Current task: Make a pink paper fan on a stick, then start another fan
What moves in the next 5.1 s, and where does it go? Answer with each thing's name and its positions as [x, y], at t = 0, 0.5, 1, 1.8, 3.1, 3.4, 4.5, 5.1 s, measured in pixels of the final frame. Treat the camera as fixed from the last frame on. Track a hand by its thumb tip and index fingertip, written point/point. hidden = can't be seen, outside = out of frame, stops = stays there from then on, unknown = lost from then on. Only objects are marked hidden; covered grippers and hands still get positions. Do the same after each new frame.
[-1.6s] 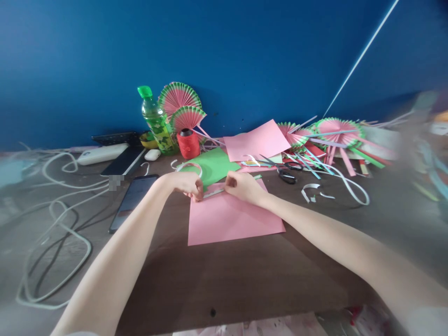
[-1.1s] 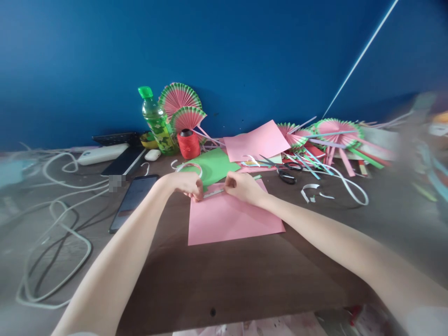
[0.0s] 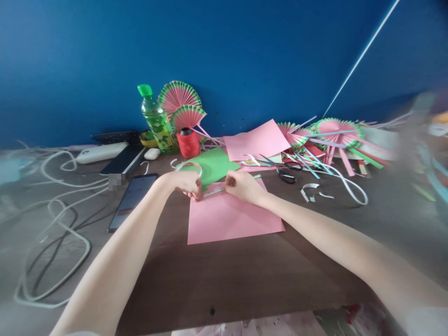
green paper strip: [223, 189] [223, 190] [223, 189] [223, 189] [223, 189] [226, 188] [243, 199] [242, 200]
pink paper sheet: [234, 213] [234, 213] [234, 213] [234, 213] [234, 213] [234, 213] [244, 215] [243, 216]
left hand: [199, 199]/[197, 202] [199, 199]/[197, 202] [199, 199]/[197, 201] [200, 203]/[191, 201] [205, 198]/[195, 196] [204, 198]/[195, 196] [215, 197]/[206, 196] [227, 204]/[224, 200]
right hand: [228, 187]/[228, 187] [228, 188]/[229, 188] [228, 188]/[229, 188] [229, 187]/[228, 188] [229, 186]/[230, 184] [235, 182]/[235, 179] [246, 202]/[251, 192] [243, 203]/[246, 196]

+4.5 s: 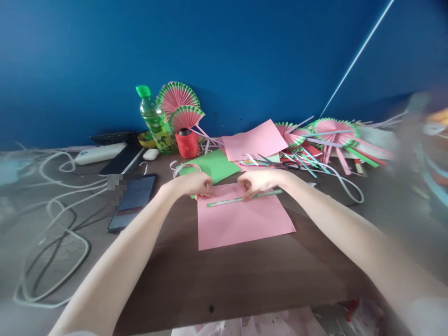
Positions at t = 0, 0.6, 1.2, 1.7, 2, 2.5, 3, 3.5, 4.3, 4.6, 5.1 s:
green paper strip: [242, 199] [241, 200] [238, 196] [235, 186] [235, 184] [232, 179] [229, 170] [227, 171] [228, 169] stops
white tape backing strip: hidden hidden hidden hidden hidden hidden hidden hidden hidden [233, 166] [257, 154]
left hand: [213, 196]/[205, 196] [225, 204]/[222, 200] [230, 196]/[230, 202] [229, 190]/[231, 189] [233, 188]/[233, 193] [225, 183]/[224, 189] [220, 177]/[220, 182] [227, 174]/[227, 181] [229, 171]/[232, 180] [229, 173]/[232, 182] [223, 170]/[224, 178]
right hand: [244, 201]/[249, 192] [242, 203]/[244, 196] [246, 193]/[240, 195] [241, 188]/[240, 189] [237, 189]/[238, 191] [239, 183]/[241, 188] [241, 155]/[244, 164] [234, 169]/[234, 178] [237, 168]/[236, 177] [236, 169]/[237, 178] [270, 152]/[269, 158]

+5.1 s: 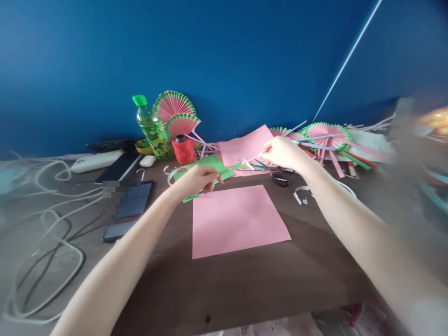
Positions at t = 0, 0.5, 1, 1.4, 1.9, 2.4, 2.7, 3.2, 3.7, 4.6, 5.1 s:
green paper strip: [224, 173] [212, 182] [234, 184] [231, 183] [227, 185] [233, 180] [234, 180] [236, 179] [230, 164] [229, 184] [239, 191]
white tape backing strip: hidden hidden hidden hidden hidden hidden hidden [230, 170] [197, 165] hidden hidden
left hand: [219, 176]/[220, 184] [212, 174]/[214, 178] [230, 181]/[227, 185] [222, 185]/[219, 190] [222, 185]/[221, 190] [227, 178]/[228, 180] [229, 179]/[230, 182] [229, 177]/[231, 182] [183, 169]/[184, 173] [223, 189]/[222, 196] [225, 199]/[225, 205]

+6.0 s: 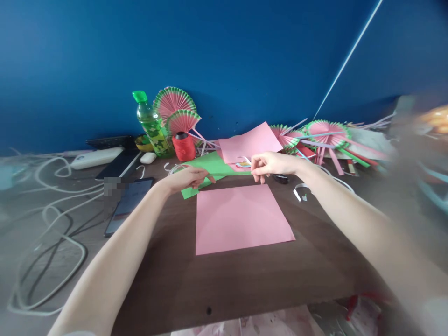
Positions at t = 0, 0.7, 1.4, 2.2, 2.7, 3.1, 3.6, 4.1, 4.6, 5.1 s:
green paper strip: [231, 175] [234, 181] [234, 176] [232, 181] [231, 186] stops
left hand: [210, 173]/[210, 186] [212, 182]/[209, 185] [210, 183]/[205, 184] [204, 187]/[205, 185] [204, 191]/[202, 193] stops
right hand: [252, 175]/[254, 173] [259, 182]/[258, 182] [259, 173]/[260, 173] [258, 178]/[257, 175] [260, 180]/[258, 177] [255, 184]/[256, 183] stops

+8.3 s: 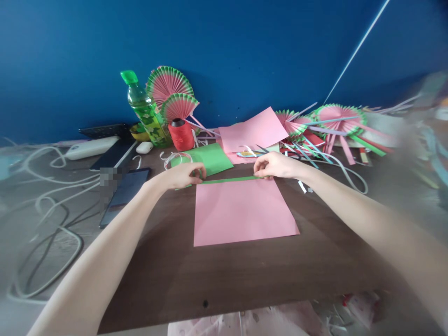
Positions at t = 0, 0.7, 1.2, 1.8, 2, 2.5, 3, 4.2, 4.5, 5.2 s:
green paper strip: [232, 179] [232, 180] [232, 180] [238, 179] [244, 179] stops
left hand: [202, 182]/[203, 180] [201, 182]/[202, 180] [201, 183]/[202, 180] [232, 192]/[238, 174] [236, 196]/[241, 177] stops
right hand: [256, 177]/[257, 175] [255, 177]/[257, 175] [255, 177]/[257, 175] [256, 177]/[257, 175] [257, 176]/[257, 176] [256, 176]/[257, 175] [255, 176]/[257, 175] [263, 177]/[264, 173] [267, 177]/[265, 173] [267, 176]/[263, 176]

